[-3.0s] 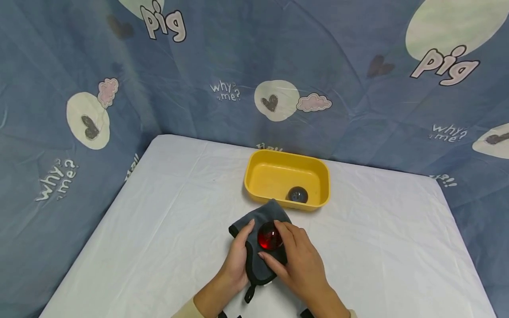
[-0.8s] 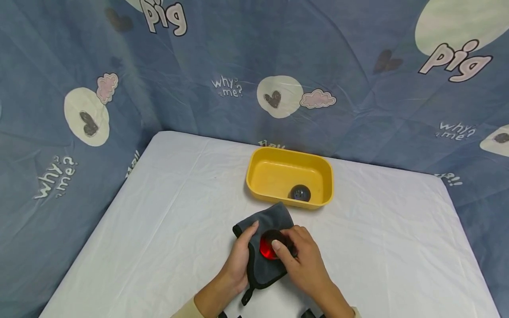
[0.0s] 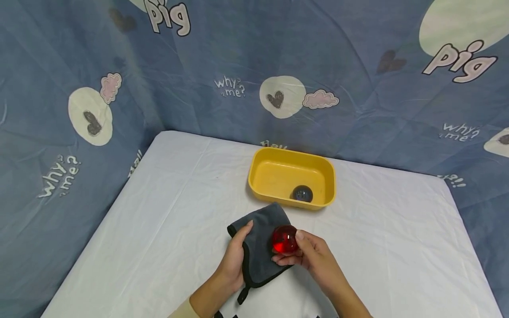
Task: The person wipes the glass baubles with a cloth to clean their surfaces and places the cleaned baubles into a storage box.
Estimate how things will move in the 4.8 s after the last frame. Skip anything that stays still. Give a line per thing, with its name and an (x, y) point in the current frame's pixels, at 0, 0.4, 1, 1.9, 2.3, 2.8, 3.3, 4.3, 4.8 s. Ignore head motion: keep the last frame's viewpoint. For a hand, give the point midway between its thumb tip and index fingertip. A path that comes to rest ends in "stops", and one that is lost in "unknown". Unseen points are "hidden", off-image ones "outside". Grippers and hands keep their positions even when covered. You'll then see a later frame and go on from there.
red glass ball: (285, 240) (289, 236) (304, 219) (312, 187) (304, 184) (295, 182) (287, 182) (285, 185) (285, 186)
left hand: (253, 220) (254, 221) (250, 221) (246, 223) (247, 224) (248, 226) (248, 228) stops
right hand: (278, 234) (284, 229) (298, 213) (305, 184) (296, 181) (285, 181) (277, 181) (275, 184) (274, 185)

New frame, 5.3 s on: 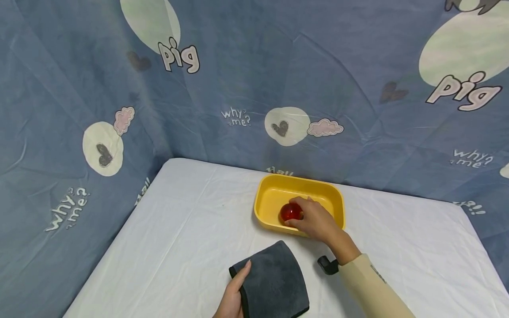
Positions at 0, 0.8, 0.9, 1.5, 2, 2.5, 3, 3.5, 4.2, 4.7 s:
dark gray cloth: (273, 281) (270, 281) (268, 280) (252, 278) (234, 274) (168, 257) (157, 251) (203, 262) (143, 238) (209, 268)
left hand: (252, 258) (250, 258) (247, 257) (226, 250) (206, 249) (144, 241) (142, 246) (199, 261) (137, 239) (223, 273)
right hand: (279, 212) (278, 208) (281, 203) (325, 197) (344, 221) (338, 255) (346, 268) (351, 276) stops

